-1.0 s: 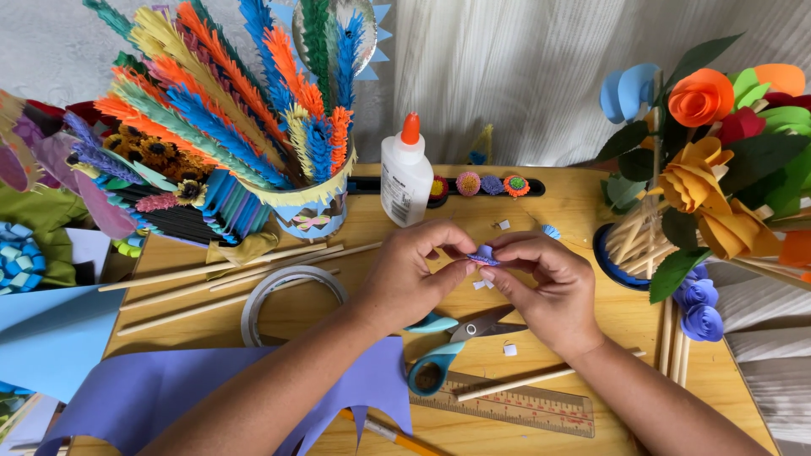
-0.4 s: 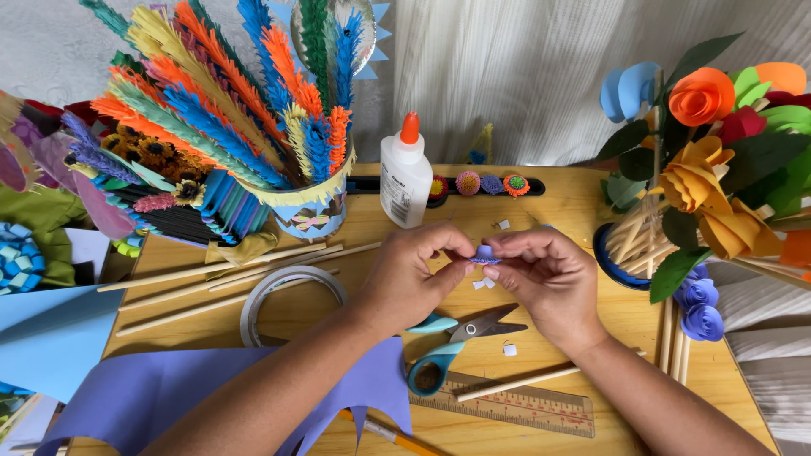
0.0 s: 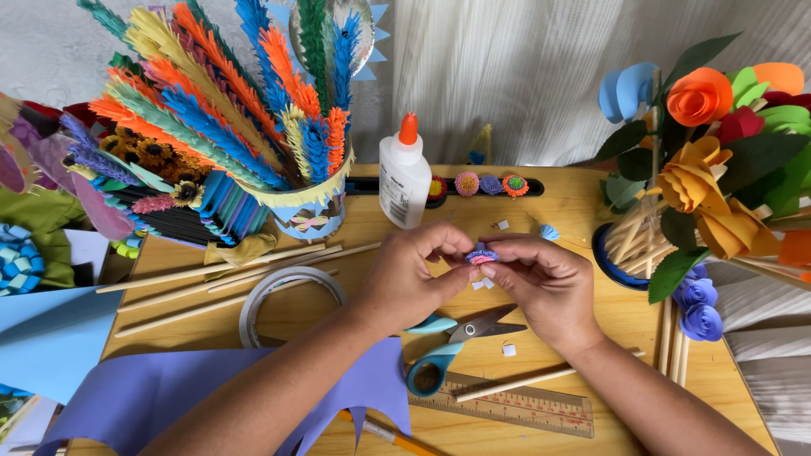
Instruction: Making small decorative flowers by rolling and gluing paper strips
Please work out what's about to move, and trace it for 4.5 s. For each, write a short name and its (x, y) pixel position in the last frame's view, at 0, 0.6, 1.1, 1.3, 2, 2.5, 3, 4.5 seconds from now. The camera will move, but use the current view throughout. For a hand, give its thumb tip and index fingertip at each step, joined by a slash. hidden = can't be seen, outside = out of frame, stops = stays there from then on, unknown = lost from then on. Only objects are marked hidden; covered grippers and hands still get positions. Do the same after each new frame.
small purple and pink paper flower: (482, 255) (480, 262) (473, 268) (471, 270) (475, 274) (475, 267) (473, 272) (471, 265)
right hand: (482, 271)/(490, 252) (482, 268)/(488, 252) (471, 276)/(472, 260) stops

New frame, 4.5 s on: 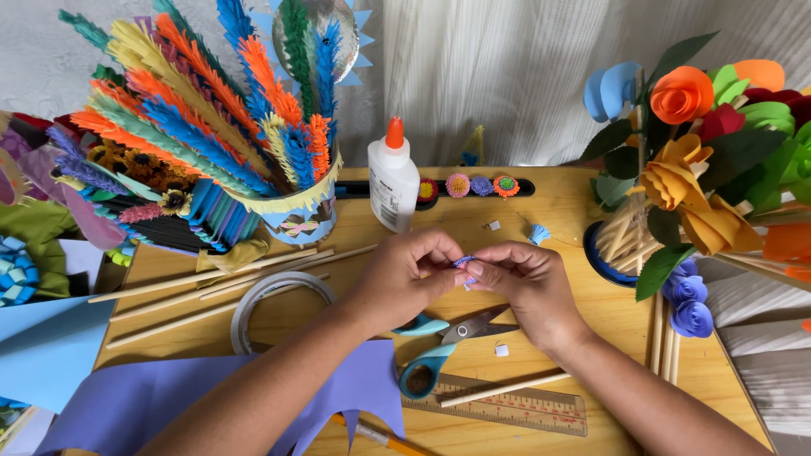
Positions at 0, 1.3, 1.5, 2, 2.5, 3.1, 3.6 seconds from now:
small purple and pink paper flower: (464, 266) (466, 266) (466, 266) (468, 263) (531, 207) (536, 180) (531, 181)
right hand: (467, 269)/(471, 260) (466, 272)/(471, 255) (470, 271)/(471, 254) (474, 265)/(473, 252) (537, 206)/(543, 198) (540, 176)/(535, 171) (536, 172)/(530, 166)

